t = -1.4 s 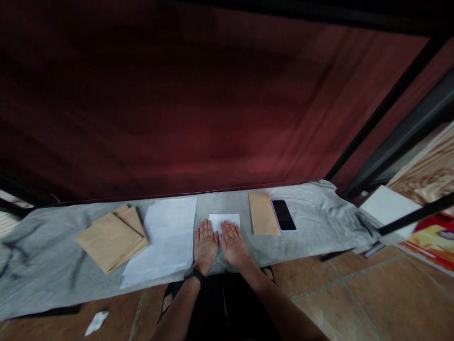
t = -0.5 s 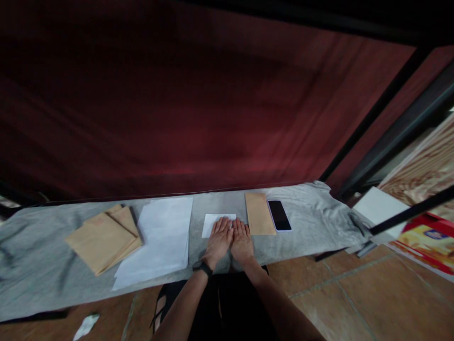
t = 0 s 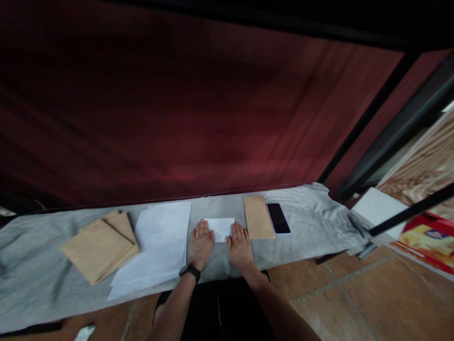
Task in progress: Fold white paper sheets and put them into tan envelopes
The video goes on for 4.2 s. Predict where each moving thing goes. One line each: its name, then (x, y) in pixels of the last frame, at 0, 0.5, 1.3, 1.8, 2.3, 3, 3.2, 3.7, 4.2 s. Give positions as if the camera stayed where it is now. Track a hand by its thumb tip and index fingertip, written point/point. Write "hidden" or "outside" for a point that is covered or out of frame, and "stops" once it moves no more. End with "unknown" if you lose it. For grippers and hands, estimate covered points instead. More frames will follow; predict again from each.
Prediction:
left hand: (210, 234)/(206, 223) (206, 236)/(203, 229) (203, 234)/(202, 241) (201, 239)/(201, 237) (221, 238)/(217, 227) (212, 243)/(210, 230) (213, 242)/(210, 230) (215, 241)/(208, 230) (221, 253)/(216, 239)
right hand: (230, 238)/(233, 226) (228, 240)/(232, 227) (235, 224)/(234, 217) (217, 251)/(217, 238) (222, 250)/(220, 236) (218, 238)/(218, 228) (219, 236)/(221, 225) (229, 236)/(233, 223) (230, 236)/(233, 223)

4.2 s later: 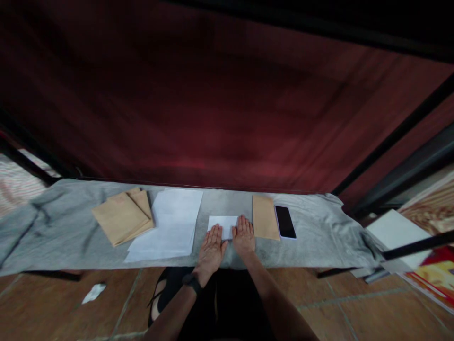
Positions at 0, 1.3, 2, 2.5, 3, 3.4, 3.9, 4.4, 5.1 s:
left hand: (225, 243)/(221, 229) (229, 249)/(227, 233) (228, 248)/(227, 232) (227, 248)/(224, 231) (222, 250)/(225, 238) (227, 248)/(229, 238) (228, 247)/(227, 232) (220, 247)/(216, 232) (232, 233)/(229, 220)
right hand: (235, 229)/(240, 218) (228, 234)/(229, 222) (236, 226)/(236, 216) (239, 220)/(233, 217) (241, 233)/(233, 230) (243, 239)/(234, 235) (233, 241)/(228, 232) (237, 247)/(239, 232) (238, 246)/(238, 232)

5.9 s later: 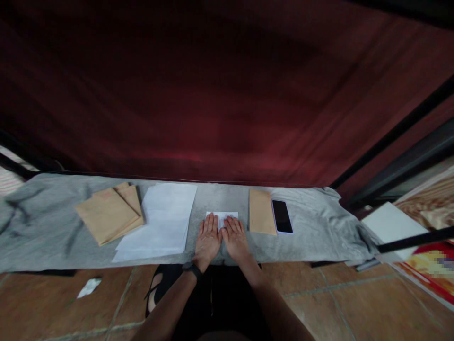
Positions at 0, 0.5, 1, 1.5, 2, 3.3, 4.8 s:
left hand: (219, 231)/(217, 217) (221, 230)/(215, 217) (216, 232)/(209, 219) (219, 238)/(220, 223) (218, 244)/(221, 227) (222, 252)/(226, 234) (212, 229)/(209, 218)
right hand: (224, 231)/(224, 221) (229, 227)/(232, 217) (232, 229)/(236, 217) (223, 236)/(222, 224) (222, 243)/(223, 230) (225, 249)/(225, 234) (230, 227)/(233, 216)

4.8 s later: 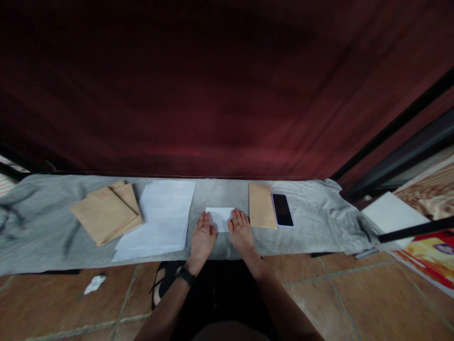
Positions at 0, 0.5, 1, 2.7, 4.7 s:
folded white paper sheet: (221, 220) (219, 227) (212, 222) (211, 247) (204, 278)
tan envelope: (103, 215) (103, 215) (103, 215) (129, 226) (210, 236)
left hand: (211, 226)/(208, 214) (212, 226)/(206, 213) (205, 213)/(205, 210) (155, 238)/(160, 237) (218, 252)/(224, 221)
right hand: (230, 223)/(233, 211) (228, 226)/(231, 213) (230, 227)/(223, 216) (238, 236)/(252, 219) (244, 236)/(240, 233)

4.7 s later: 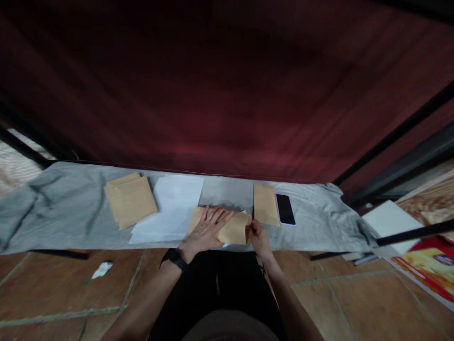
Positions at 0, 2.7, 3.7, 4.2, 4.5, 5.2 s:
folded white paper sheet: (231, 243) (231, 243) (231, 243) (231, 243) (252, 222) (284, 233)
tan envelope: (219, 225) (235, 264) (221, 251) (217, 254) (207, 250) (204, 249)
left hand: (224, 242)/(232, 213) (223, 270)/(241, 246) (214, 264)/(227, 236) (211, 265)/(218, 239) (204, 261)/(206, 236) (204, 257)/(202, 233)

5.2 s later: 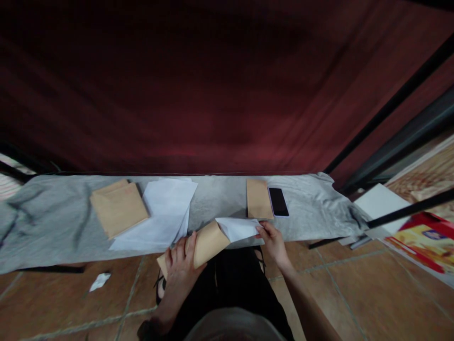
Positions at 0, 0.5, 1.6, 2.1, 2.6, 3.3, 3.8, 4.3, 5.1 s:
tan envelope: (195, 250) (199, 247) (211, 248) (212, 247) (215, 244) (224, 212) (221, 203) (218, 204) (216, 208)
left hand: (198, 258)/(193, 235) (201, 257)/(197, 233) (211, 260)/(213, 234) (211, 261)/(213, 233) (215, 257)/(217, 231) (220, 234)/(208, 226) (217, 220)/(217, 218) (208, 220)/(209, 213) (227, 197)/(226, 188)
right hand: (257, 228)/(255, 229) (258, 229)/(257, 234) (243, 244)/(239, 251) (241, 240)/(237, 241) (245, 239)/(245, 231) (242, 230)/(243, 224) (235, 222)/(237, 220) (235, 226)/(229, 219) (227, 229)/(221, 221)

